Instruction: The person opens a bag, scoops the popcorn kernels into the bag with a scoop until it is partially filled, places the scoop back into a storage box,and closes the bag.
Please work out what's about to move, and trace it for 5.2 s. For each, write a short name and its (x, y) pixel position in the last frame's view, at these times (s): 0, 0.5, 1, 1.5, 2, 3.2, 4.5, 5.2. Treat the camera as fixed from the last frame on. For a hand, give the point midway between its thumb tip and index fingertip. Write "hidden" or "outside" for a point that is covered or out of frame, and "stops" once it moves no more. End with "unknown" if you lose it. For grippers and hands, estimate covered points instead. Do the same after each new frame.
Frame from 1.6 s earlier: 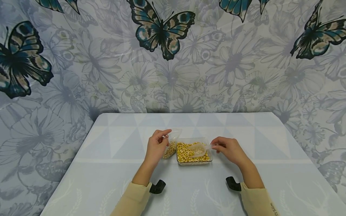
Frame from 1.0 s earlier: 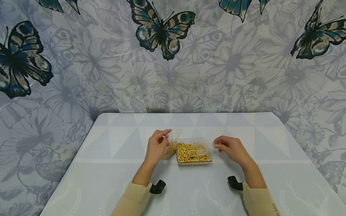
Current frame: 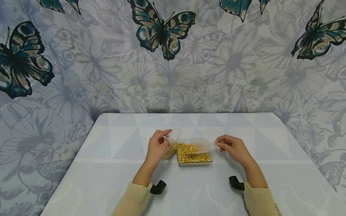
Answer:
translucent plastic scoop: (201, 147) (201, 145) (201, 143) (201, 142) (201, 140) (199, 136) (194, 137) (194, 137)
right hand: (217, 144) (218, 143) (218, 141) (219, 139) (220, 138) (218, 136) (214, 136) (214, 136)

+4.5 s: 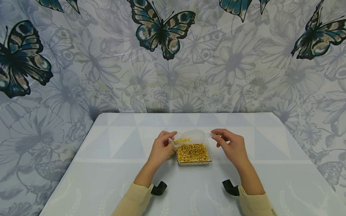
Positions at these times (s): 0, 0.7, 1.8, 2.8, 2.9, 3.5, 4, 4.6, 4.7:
translucent plastic scoop: (194, 137) (194, 137) (199, 136) (203, 142) (204, 142) (203, 144) (201, 146) (199, 147) (198, 147)
left hand: (175, 138) (174, 138) (167, 135) stops
right hand: (213, 136) (214, 136) (218, 135) (221, 138) (221, 138) (218, 139) (215, 141) (212, 143) (212, 143)

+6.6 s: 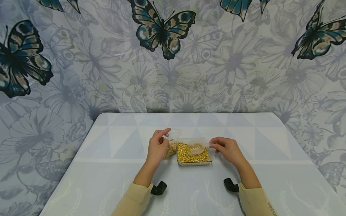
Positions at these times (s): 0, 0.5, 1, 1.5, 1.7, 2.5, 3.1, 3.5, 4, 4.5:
translucent plastic scoop: (197, 148) (198, 148) (198, 148) (197, 147) (197, 146) (198, 144) (200, 140) (202, 137) (200, 136) (197, 136)
right hand: (211, 146) (211, 145) (212, 145) (213, 144) (213, 143) (215, 140) (218, 138) (220, 136) (220, 135) (216, 135)

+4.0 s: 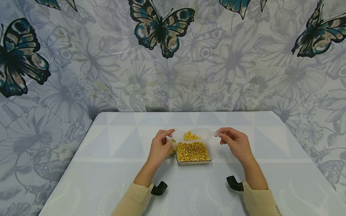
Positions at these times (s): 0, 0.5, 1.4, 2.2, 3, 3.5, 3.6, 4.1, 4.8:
translucent plastic scoop: (200, 135) (196, 135) (193, 135) (194, 135) (193, 135) (196, 134) (197, 134) (199, 139) (202, 144)

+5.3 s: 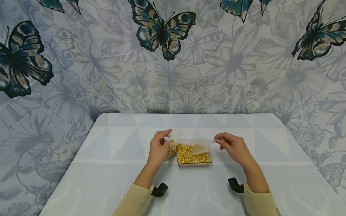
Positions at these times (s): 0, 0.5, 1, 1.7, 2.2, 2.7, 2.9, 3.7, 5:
right hand: (216, 141) (215, 144) (213, 146) (210, 148) (208, 148) (209, 147) (209, 147) (211, 145) (214, 141)

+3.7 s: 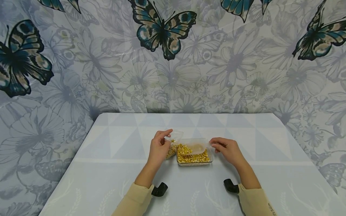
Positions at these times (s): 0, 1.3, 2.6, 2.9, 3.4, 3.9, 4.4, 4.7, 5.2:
translucent plastic scoop: (197, 149) (197, 145) (195, 137) (193, 136) (191, 136) (190, 136) (191, 136) (191, 136) (194, 135)
right hand: (211, 145) (214, 141) (215, 136) (213, 136) (211, 136) (210, 135) (211, 134) (212, 134) (214, 134)

